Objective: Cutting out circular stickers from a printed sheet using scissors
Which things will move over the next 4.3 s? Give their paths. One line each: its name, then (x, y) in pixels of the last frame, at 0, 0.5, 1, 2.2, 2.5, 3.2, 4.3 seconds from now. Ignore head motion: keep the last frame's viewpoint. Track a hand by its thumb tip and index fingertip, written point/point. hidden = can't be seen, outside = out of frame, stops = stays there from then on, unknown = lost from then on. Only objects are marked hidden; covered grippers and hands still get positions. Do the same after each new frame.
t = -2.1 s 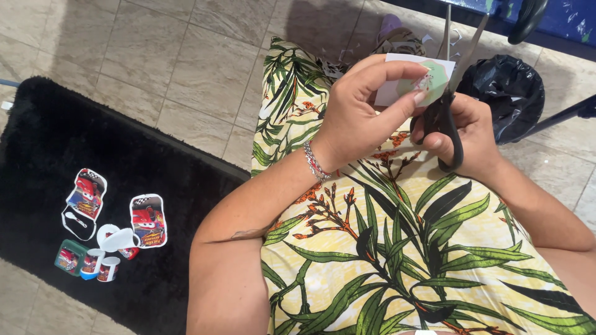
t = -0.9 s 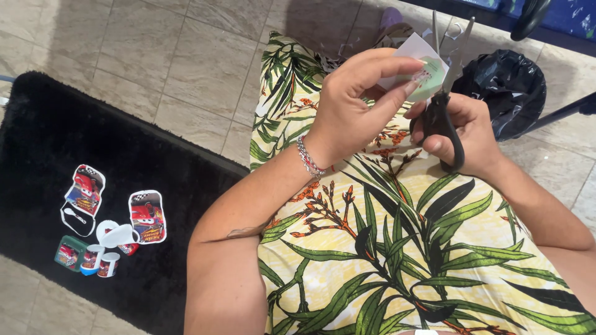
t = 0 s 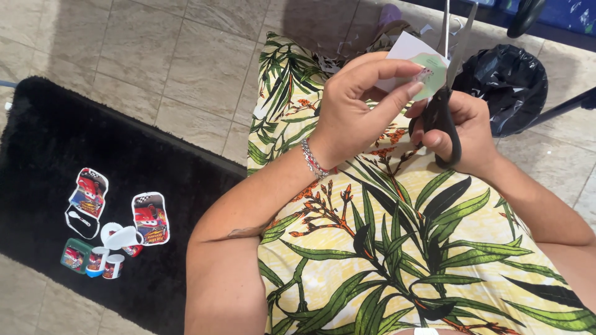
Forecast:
round green sticker: (424, 74) (424, 77) (418, 73) (428, 67) (434, 63) (439, 55) (429, 63)
left hand: (416, 88)/(417, 72) (414, 89)/(417, 74) (418, 88)/(413, 67) (420, 77)/(419, 52) (425, 75)/(423, 50) (438, 67)/(440, 39) (433, 75)/(433, 53)

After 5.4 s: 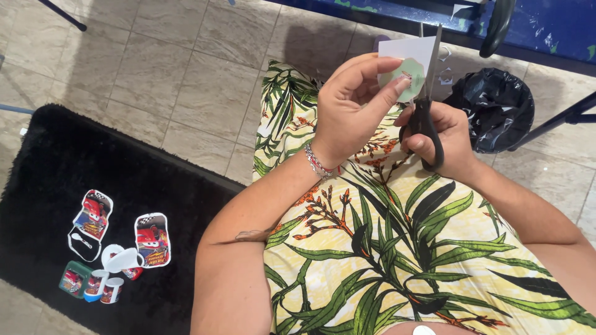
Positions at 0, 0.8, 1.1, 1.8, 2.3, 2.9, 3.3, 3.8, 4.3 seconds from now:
black-handled scissors: (425, 101) (424, 103) (426, 101) (426, 102) (425, 103) (422, 104) (426, 102) (432, 97) (429, 90)
left hand: (402, 85)/(397, 64) (402, 91)/(402, 71) (404, 91)/(402, 71) (409, 96)/(407, 75) (405, 94)/(400, 73) (399, 86)/(397, 66) (403, 90)/(402, 69) (409, 89)/(409, 70) (440, 162)/(425, 152)
right hand: (411, 142)/(402, 124) (413, 143)/(400, 123) (414, 143)/(402, 124) (415, 144)/(404, 127) (414, 144)/(401, 124) (410, 146)/(401, 128) (417, 143)/(403, 121) (420, 137)/(407, 120) (417, 119)/(404, 111)

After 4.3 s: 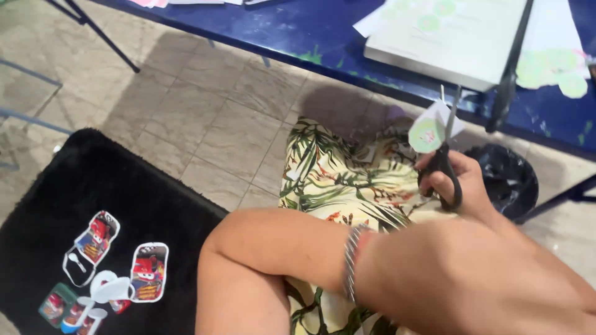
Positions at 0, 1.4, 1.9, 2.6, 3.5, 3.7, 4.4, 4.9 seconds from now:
black-handled scissors: (443, 151) (439, 164) (439, 166) (443, 165) (441, 167) (441, 167) (445, 166) (446, 166)
round green sticker: (426, 135) (421, 147) (420, 152) (423, 149) (421, 143) (420, 143) (426, 150) (426, 149)
left hand: (454, 215)/(440, 204) (418, 151)/(408, 138) (421, 155)/(425, 145) (425, 152)/(422, 148) (421, 145)/(419, 133) (421, 144)/(422, 129) (428, 151)/(428, 137) (432, 153)/(414, 119)
right hand: (433, 174)/(421, 167) (420, 193)/(419, 179) (430, 199)/(420, 191) (435, 199)/(421, 182) (430, 200)/(423, 186) (433, 202)/(421, 187) (439, 200)/(424, 184) (437, 201)/(425, 182)

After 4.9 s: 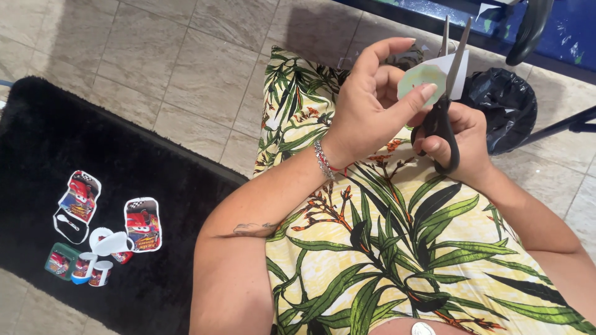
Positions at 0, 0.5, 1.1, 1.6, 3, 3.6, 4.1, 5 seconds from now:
round green sticker: (422, 85) (418, 78) (416, 74) (418, 83) (416, 79) (417, 80) (424, 89) (423, 83)
left hand: (429, 90)/(409, 45) (422, 81)/(399, 46) (417, 76)/(405, 47) (422, 83)/(420, 61) (421, 80)/(416, 62) (421, 80)/(415, 63) (426, 89)/(420, 71) (428, 91)/(427, 60)
right hand: (429, 145)/(417, 122) (427, 146)/(415, 125) (422, 149)/(415, 129) (429, 147)/(409, 124) (447, 138)/(403, 111) (443, 135)/(416, 119) (432, 134)/(418, 126) (433, 136)/(422, 123)

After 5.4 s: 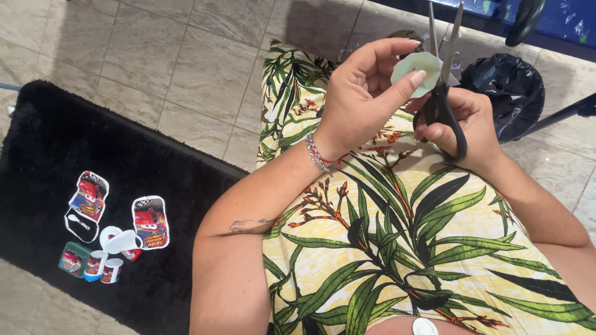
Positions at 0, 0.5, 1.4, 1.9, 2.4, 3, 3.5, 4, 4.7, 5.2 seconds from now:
black-handled scissors: (440, 90) (436, 93) (434, 94) (437, 93) (435, 94) (442, 92) (479, 112) (486, 121) (422, 101) (418, 81)
round green sticker: (416, 73) (412, 72) (410, 76) (414, 77) (411, 75) (409, 53) outside hidden hidden hidden
paper strip of green stickers: hidden hidden hidden hidden hidden hidden outside outside (423, 8) (433, 38)
left hand: (419, 78)/(414, 47) (415, 74)/(408, 52) (416, 77)/(410, 55) (417, 80)/(410, 59) (415, 77)/(408, 55) (405, 49)/(408, 21) outside unknown
right hand: (428, 129)/(414, 109) (419, 132)/(413, 114) (419, 132)/(413, 117) (427, 133)/(412, 116) (421, 136)/(414, 118) (425, 132)/(417, 117) (465, 147)/(446, 127) (473, 149)/(461, 125) (413, 127)/(399, 110) (405, 108)/(396, 102)

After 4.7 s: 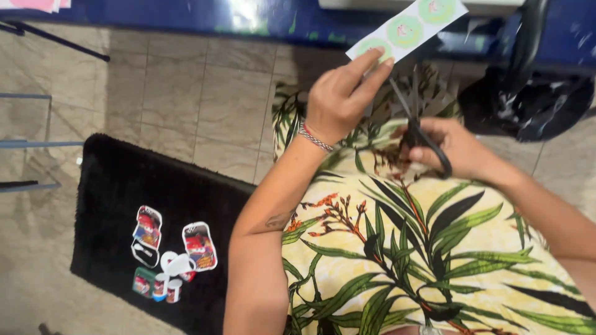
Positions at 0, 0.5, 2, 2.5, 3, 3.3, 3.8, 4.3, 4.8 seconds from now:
black-handled scissors: (414, 126) (405, 112) (407, 112) (403, 123) (434, 103) (418, 109) (421, 118) stops
paper strip of green stickers: (406, 32) (420, 60) (423, 59) (409, 75) outside hidden hidden hidden hidden
green sticker on white paper square: hidden hidden hidden hidden outside (386, 76) (393, 106) stops
left hand: (364, 69)/(388, 61) (369, 99)/(372, 91) (369, 99)/(366, 79) (365, 99)/(402, 78) outside (378, 81)/(380, 67) (390, 110)/(391, 97) stops
right hand: (408, 154)/(396, 135) (396, 140)/(389, 131) (392, 144)/(397, 135) (394, 159)/(397, 146) (413, 137)/(413, 117) (407, 145)/(398, 120) (412, 154)/(401, 128) (414, 154)/(407, 132) (414, 155)/(411, 136)

